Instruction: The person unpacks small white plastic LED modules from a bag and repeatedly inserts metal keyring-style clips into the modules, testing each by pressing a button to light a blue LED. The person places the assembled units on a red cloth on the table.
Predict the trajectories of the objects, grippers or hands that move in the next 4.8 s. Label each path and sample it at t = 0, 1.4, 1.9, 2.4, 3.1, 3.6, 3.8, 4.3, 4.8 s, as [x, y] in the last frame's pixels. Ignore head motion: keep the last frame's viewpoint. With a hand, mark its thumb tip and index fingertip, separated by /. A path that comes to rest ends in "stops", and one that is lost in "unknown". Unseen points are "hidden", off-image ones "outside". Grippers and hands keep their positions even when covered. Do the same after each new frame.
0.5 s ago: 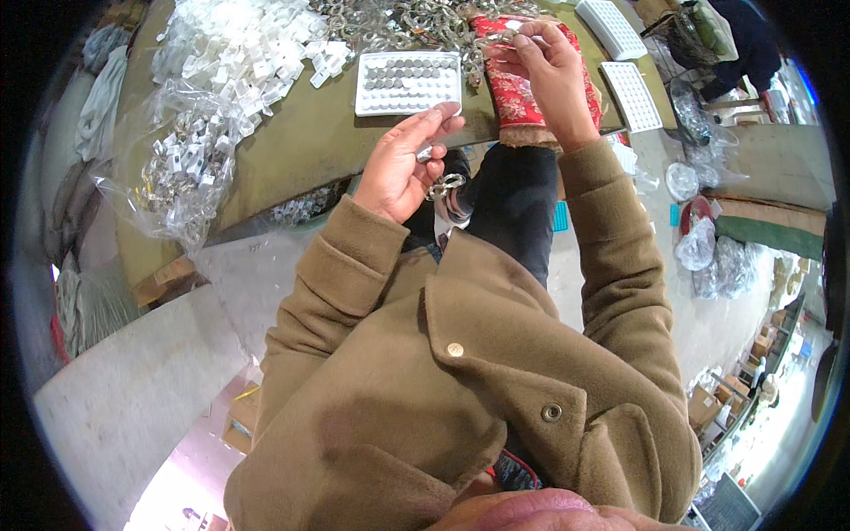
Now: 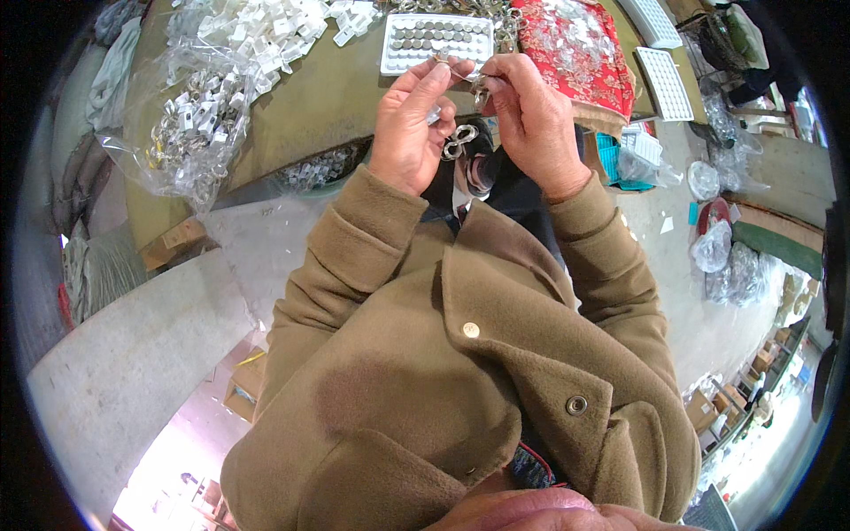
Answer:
silver metal clasp with chain-link band: [462, 82] [435, 84] [437, 110] [434, 120] [444, 127] [455, 140] [449, 136] [439, 125] [440, 119]
small white plastic module with flap: hidden hidden hidden [351, 62] [386, 79] [420, 98] [424, 92] [425, 90] [432, 76]
left hand: [440, 70]/[452, 63] [424, 102]/[422, 97] [364, 47]/[361, 36] [359, 61]/[349, 48] [428, 115]/[434, 103] [432, 112]/[439, 104] [430, 105]/[430, 91] [420, 100]/[417, 82] [421, 101]/[424, 82]
right hand: [495, 84]/[490, 71] [439, 93]/[442, 85] [452, 93]/[453, 89] [445, 113]/[448, 111] [451, 117]/[446, 116] [458, 103]/[453, 105] [453, 106]/[450, 109] [442, 107]/[442, 109] [436, 100]/[436, 102]

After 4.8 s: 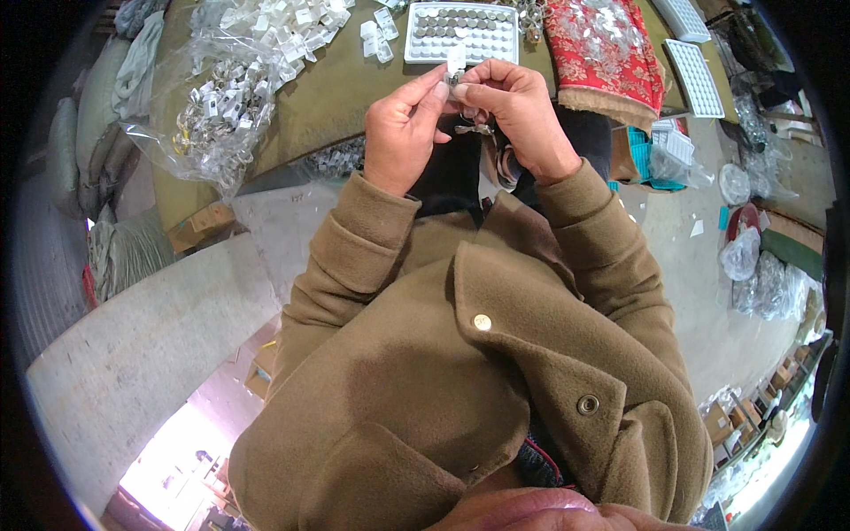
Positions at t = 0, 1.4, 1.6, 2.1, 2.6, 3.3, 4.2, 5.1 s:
silver metal clasp with chain-link band: [465, 106] [440, 74] [434, 91] [444, 95] [445, 90] [441, 97] [426, 96] [426, 81]
small white plastic module with flap: [456, 64] [423, 66] [413, 71] [422, 78] [431, 81] [432, 80] [426, 67] [417, 73]
left hand: [445, 88]/[448, 70] [429, 76]/[426, 77] [416, 80]/[424, 75] [410, 80]/[426, 77] [410, 83]/[428, 83] [431, 91]/[441, 82] [418, 72]/[426, 61] [407, 65]/[419, 67]
right hand: [460, 87]/[461, 89] [456, 79]/[449, 65] [458, 85]/[459, 74] [459, 92]/[467, 84] [462, 97]/[465, 90] [470, 35]/[465, 27] [441, 59]/[446, 46] [447, 26]/[445, 21]

